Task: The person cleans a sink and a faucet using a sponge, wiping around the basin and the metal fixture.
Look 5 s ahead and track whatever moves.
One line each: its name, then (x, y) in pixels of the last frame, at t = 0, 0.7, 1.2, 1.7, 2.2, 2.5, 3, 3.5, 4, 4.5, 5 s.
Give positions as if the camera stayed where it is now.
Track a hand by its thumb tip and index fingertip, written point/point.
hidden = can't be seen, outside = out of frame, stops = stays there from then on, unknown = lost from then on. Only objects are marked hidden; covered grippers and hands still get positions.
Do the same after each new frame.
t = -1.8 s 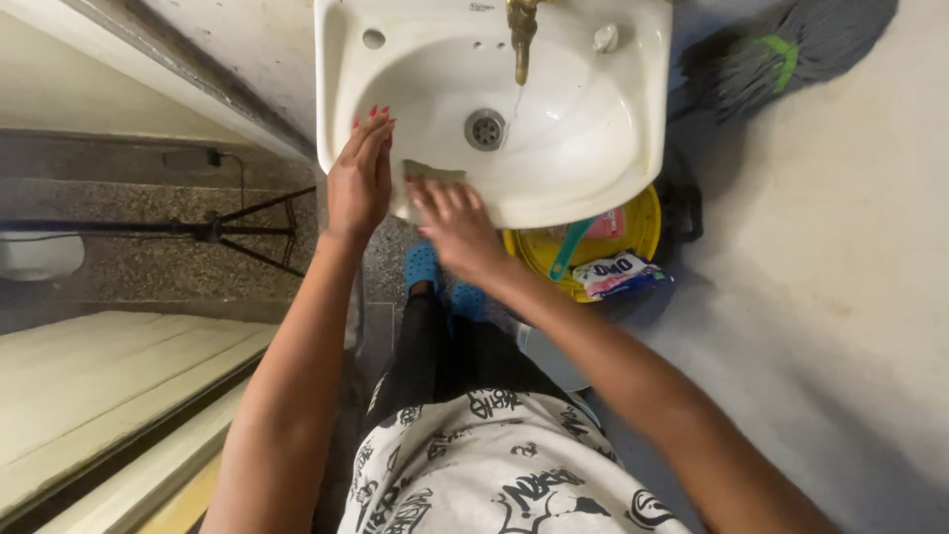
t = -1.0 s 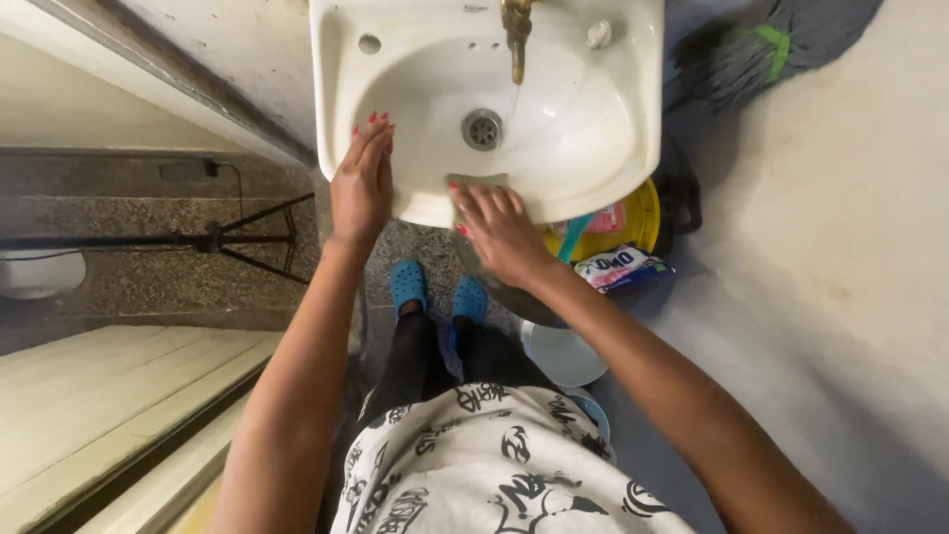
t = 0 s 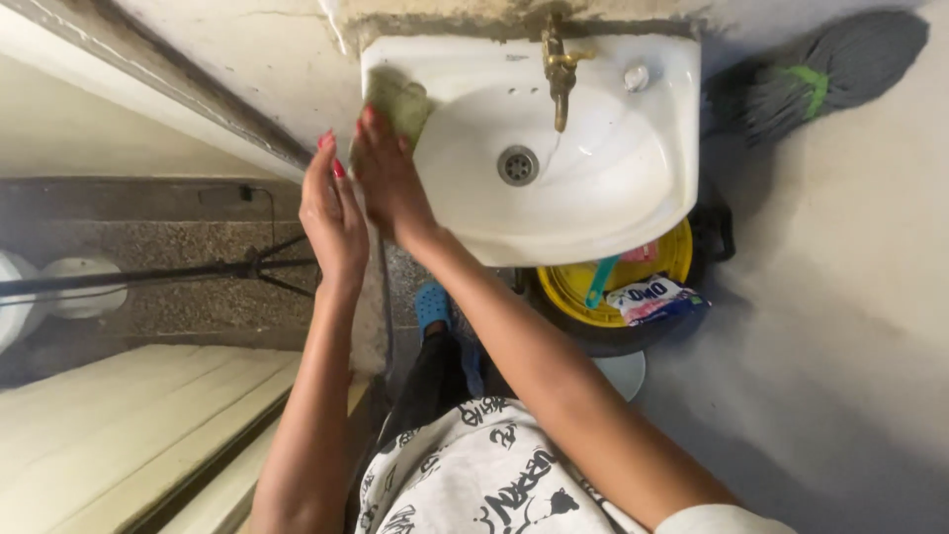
green scouring sponge: (397, 104) (620, 76) (502, 150) (528, 151) (520, 145) (520, 148) (568, 156) (661, 20) (674, 35) (574, 158) (519, 166)
left hand: (338, 170)/(332, 139) (456, 176)/(460, 157) (447, 169)/(453, 149) (450, 169)/(456, 150) (447, 169)/(454, 153) (446, 168)/(454, 150) (450, 173)/(459, 156) stops
right hand: (364, 163)/(362, 121) (576, 113)/(587, 72) (539, 141)/(514, 131) (555, 129)/(532, 123) (507, 143)/(509, 140) (508, 138)/(506, 156) (536, 158)/(546, 149) (627, 30)/(654, 27) (646, 49)/(667, 50) (550, 146)/(557, 156) (531, 145)/(516, 150)

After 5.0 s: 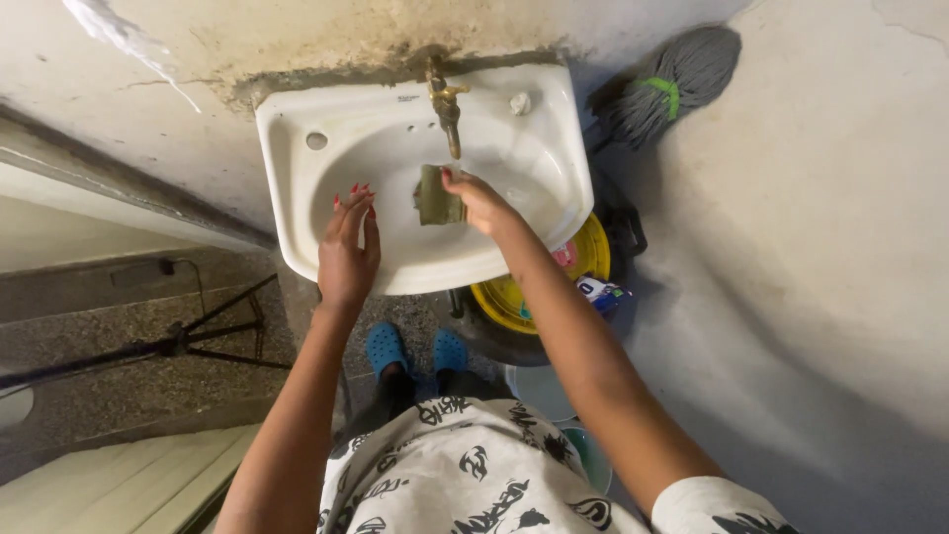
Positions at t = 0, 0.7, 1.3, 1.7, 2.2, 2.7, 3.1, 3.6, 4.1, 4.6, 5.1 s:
green scouring sponge: (439, 197) (449, 190) (440, 190) (459, 202) hidden hidden hidden (429, 195) (459, 182) (390, 134) (334, 171)
left hand: (368, 214)/(374, 199) (371, 216)/(376, 200) (371, 219)/(375, 204) (371, 217)/(375, 202) (370, 220)/(373, 208) (369, 221)/(371, 206) (372, 220)/(373, 206) (372, 225)/(375, 221) (372, 223)/(375, 216) (365, 224)/(364, 211) (363, 227)/(363, 222)
right hand: (445, 176)/(434, 183) (423, 184)/(432, 177) (418, 182)/(437, 159) (430, 217)/(444, 179) (370, 89)/(396, 68) (326, 80)/(327, 79) (280, 100)/(276, 88) (423, 159)/(416, 173) (452, 171)/(452, 159) (384, 154)/(392, 126) (354, 169)/(332, 165)

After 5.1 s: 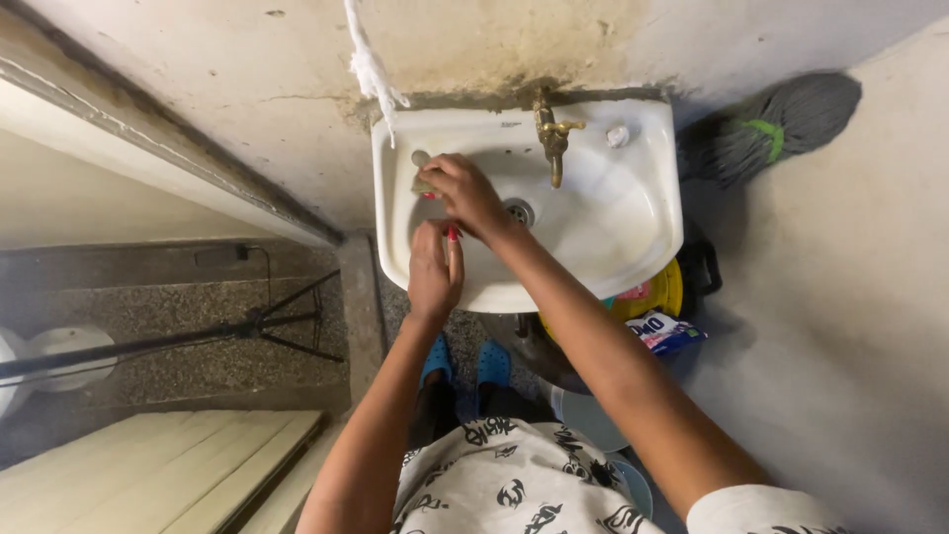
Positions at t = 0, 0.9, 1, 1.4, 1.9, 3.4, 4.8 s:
green scouring sponge: (426, 181) (417, 159) (420, 165) (426, 176) (412, 164) (595, 216) (517, 215)
left hand: (452, 236)/(452, 231) (454, 238)/(454, 231) (454, 239)/(454, 230) (456, 239)/(454, 234) (452, 238)/(454, 233) (450, 225)/(453, 227) (443, 219)/(444, 205)
right hand: (444, 181)/(425, 175) (428, 157)/(430, 157) (430, 161)/(433, 164) (419, 150)/(421, 146) (415, 171)/(405, 153) (569, 239)/(581, 245) (541, 207)/(524, 198)

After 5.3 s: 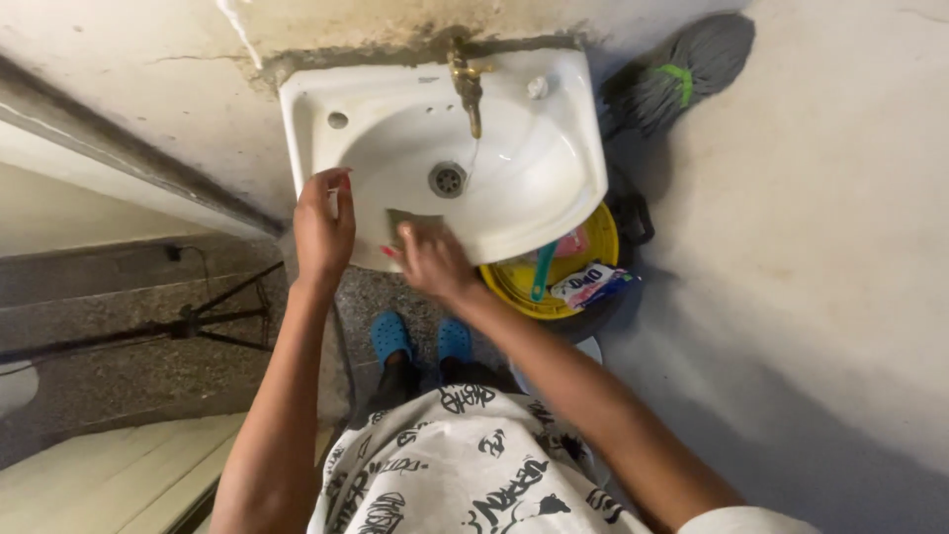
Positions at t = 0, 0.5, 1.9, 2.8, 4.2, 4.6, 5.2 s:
green scouring sponge: (414, 228) (529, 205) (445, 176) (532, 54) (460, 168) (516, 94) (542, 63)
left hand: (342, 185)/(341, 174) (427, 201)/(426, 190) stops
right hand: (392, 242)/(403, 230) (504, 239)/(508, 217) (437, 155)/(431, 156) (545, 57)/(539, 47) (450, 149)/(437, 147) (524, 104)/(512, 95) (549, 73)/(547, 54)

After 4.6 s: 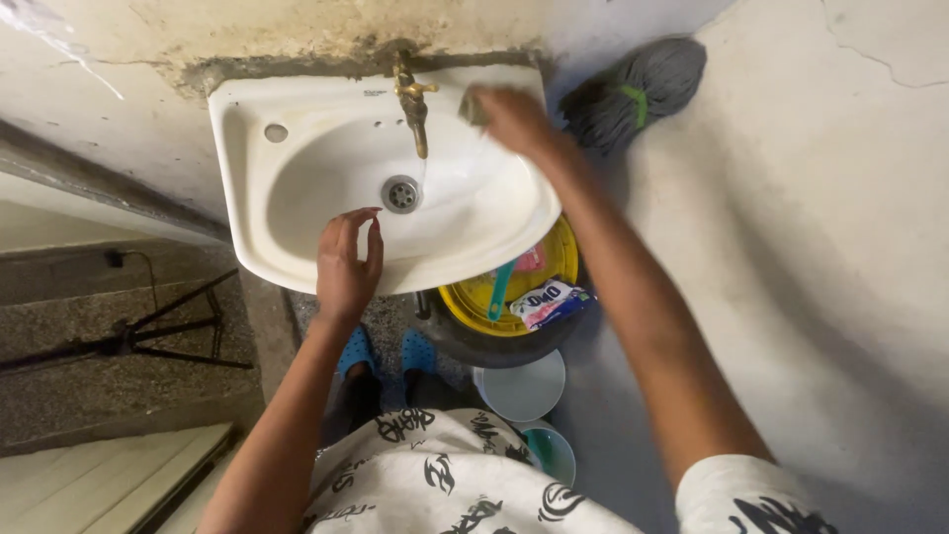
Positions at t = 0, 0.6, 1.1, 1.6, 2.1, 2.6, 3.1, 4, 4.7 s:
green scouring sponge: (473, 107) (497, 77) (407, 149) (386, 165) (422, 188) (411, 193) (412, 191) hidden hidden
left hand: (374, 228)/(371, 216) (372, 227)/(370, 214) (374, 226)/(373, 213) (373, 229)/(372, 217) (373, 221)/(372, 211) (315, 203)/(311, 186) (386, 183)/(385, 171) (356, 139)/(400, 131) (327, 133)/(352, 128)
right hand: (481, 118)/(469, 108) (505, 87)/(502, 68) (413, 145)/(412, 131) (389, 150)/(398, 147) (400, 177)/(400, 172) (392, 174)/(393, 187) (431, 176)/(425, 157) (395, 149)/(380, 150) (386, 123)/(365, 125)

